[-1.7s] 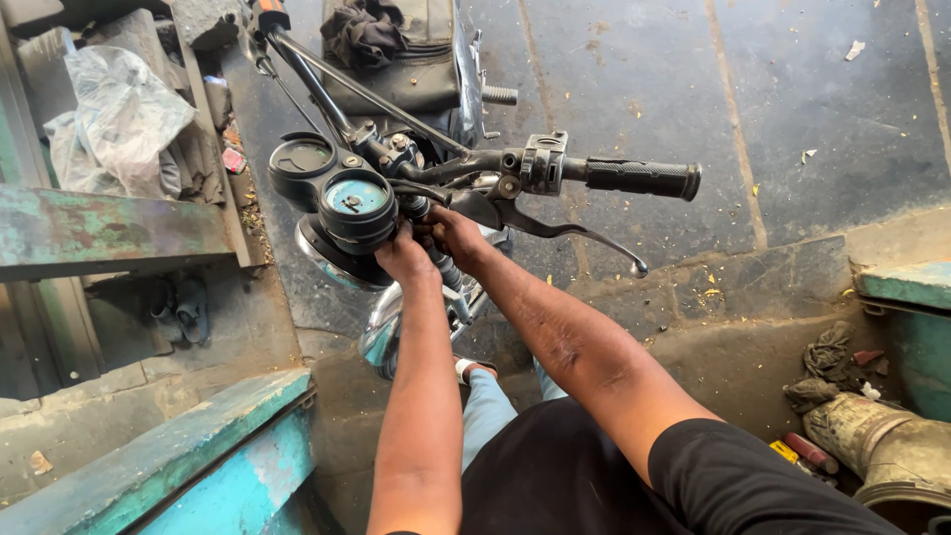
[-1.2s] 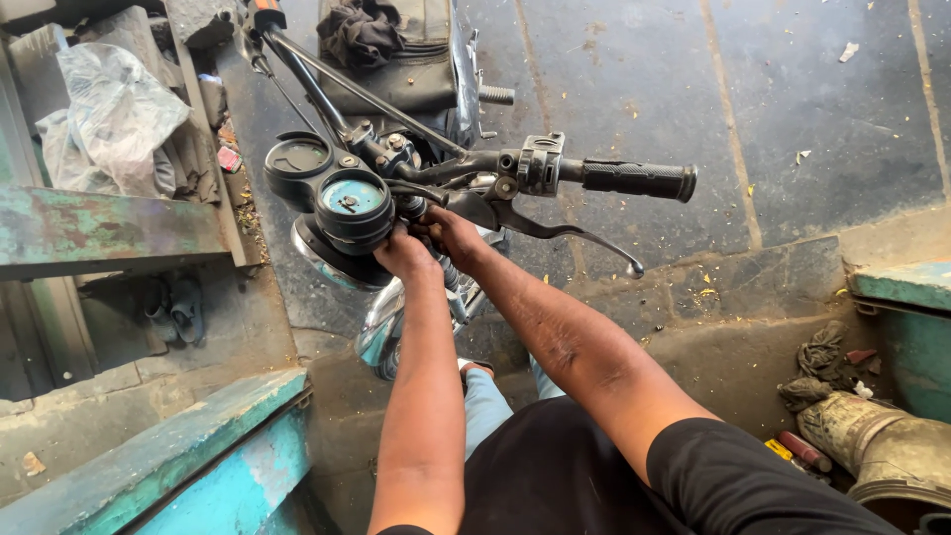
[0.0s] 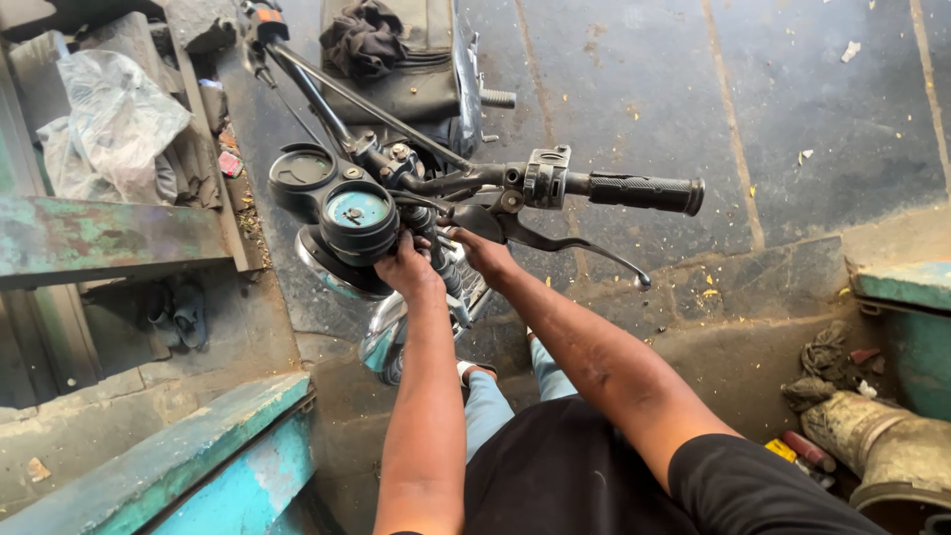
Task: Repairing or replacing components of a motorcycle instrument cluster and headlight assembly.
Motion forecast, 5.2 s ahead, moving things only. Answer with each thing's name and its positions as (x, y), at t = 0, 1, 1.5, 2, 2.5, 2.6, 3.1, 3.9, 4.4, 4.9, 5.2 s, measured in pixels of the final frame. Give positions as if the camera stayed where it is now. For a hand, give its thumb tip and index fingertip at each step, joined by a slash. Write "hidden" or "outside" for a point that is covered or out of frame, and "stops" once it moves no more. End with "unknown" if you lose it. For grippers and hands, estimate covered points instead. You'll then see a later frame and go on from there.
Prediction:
motorcycle handlebar and front assembly with twin gauges: (355, 187) (356, 185) (386, 189) (402, 195) (446, 183) (452, 179) (445, 171) (445, 171) (445, 171) (445, 171) (453, 168)
small steel wrench: (444, 235) (608, 320) (517, 359) (363, 368) (397, 320) (414, 301) (434, 248) (445, 236) (443, 242) (466, 239) (457, 237)
left hand: (407, 227)/(396, 221) (288, 319)/(298, 314) (274, 151)/(295, 164) (290, 181)/(300, 183) (388, 227)/(398, 215) (396, 227)/(406, 209) (262, 252)/(274, 247) (138, 180)/(170, 196) (154, 244)/(178, 219) (201, 238)/(217, 201) (420, 244)/(468, 186)
right hand: (459, 247)/(449, 239) (598, 324)/(596, 330) (514, 362)/(510, 354) (369, 373)/(366, 344) (396, 340)/(407, 325) (414, 322)/(424, 305) (432, 260)/(439, 254) (448, 241)/(445, 242) (453, 240)/(443, 244) (484, 229)/(493, 221) (478, 227)/(481, 219)

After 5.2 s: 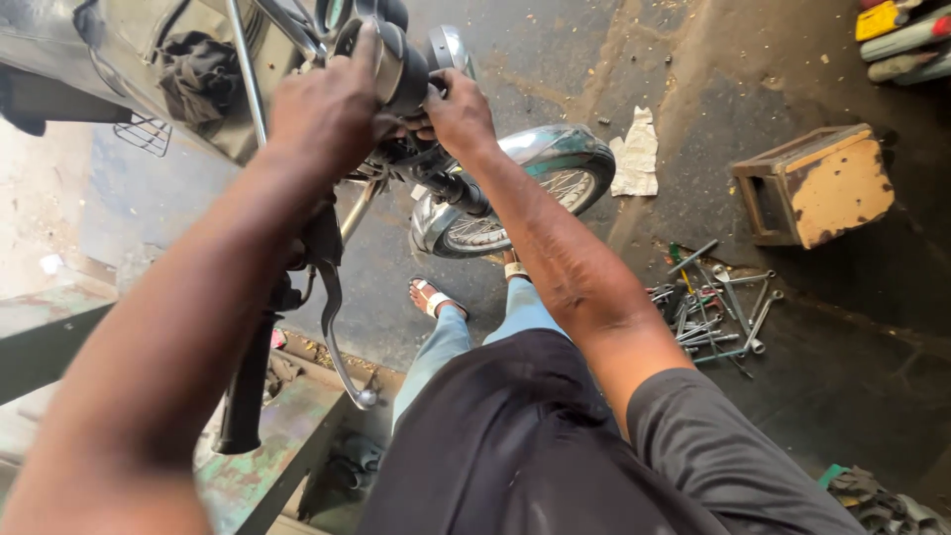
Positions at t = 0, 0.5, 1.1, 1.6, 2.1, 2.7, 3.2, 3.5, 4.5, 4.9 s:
small steel wrench: (422, 116) (418, 127) (418, 131) (413, 143) (418, 115) stops
left hand: (392, 123)/(361, 19) (380, 104)/(365, 8) (357, 102)/(368, 15) (383, 100)/outside (388, 101)/(341, 14) (392, 109)/(354, 39) (393, 107)/(351, 36) (390, 112)/(345, 55) stops
right hand: (424, 83)/(421, 81) (422, 93)/(426, 92) (423, 100)/(432, 100) (423, 151)/(425, 149) (435, 96)/(427, 99) (425, 89)/(417, 94) (445, 104)/(438, 105) (429, 96)/(425, 97) (432, 92)/(428, 97) (418, 98)/(418, 103)

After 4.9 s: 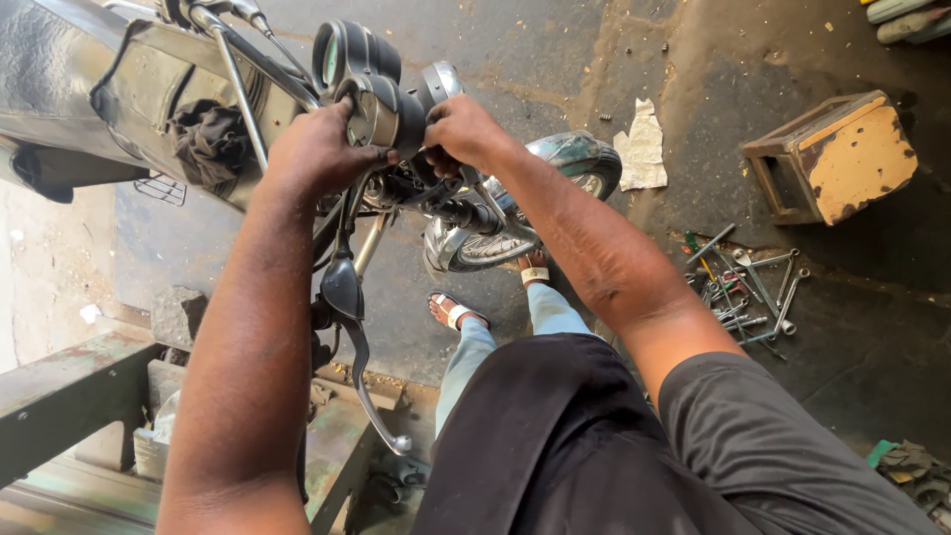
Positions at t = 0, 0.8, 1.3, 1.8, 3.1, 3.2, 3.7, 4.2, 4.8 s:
small steel wrench: (423, 152) (420, 152) (422, 147) hidden (409, 164) stops
right hand: (420, 140)/(420, 144) (430, 138)/(431, 135) (427, 137)/(425, 137) (424, 172)/(419, 175) (395, 168)/(403, 155) (395, 168)/(404, 157) (389, 171)/(391, 159) stops

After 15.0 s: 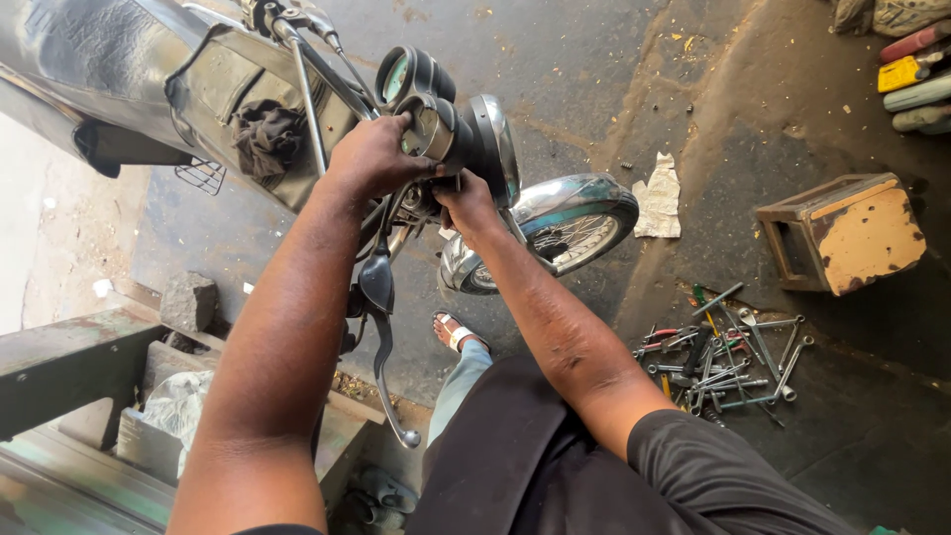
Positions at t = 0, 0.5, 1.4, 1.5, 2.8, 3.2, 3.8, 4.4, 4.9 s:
motorcycle handlebar and front assembly with twin gauges: (412, 125) (414, 125) (416, 126) (415, 123) (400, 123) (408, 116) (449, 111) (443, 120) (459, 122)
small steel wrench: (458, 183) (457, 184) (453, 188) (451, 186) (499, 213) (561, 196) (455, 67) (401, 48) (280, 79)
left hand: (438, 175)/(404, 123) (440, 175)/(405, 121) (440, 173)/(405, 129) (440, 172)/(404, 137) (372, 118)/(361, 128) (352, 128)/(347, 122) (396, 150)/(397, 140) (334, 68)/(343, 70) (213, 130)/(208, 138)
right hand: (434, 191)/(431, 176) (434, 190)/(433, 177) (458, 178)/(445, 181) (459, 180)/(448, 182) (499, 208)/(485, 203) (558, 166)/(555, 185) (429, 44)/(444, 80) (375, 60)/(371, 36) (275, 108)/(268, 88)

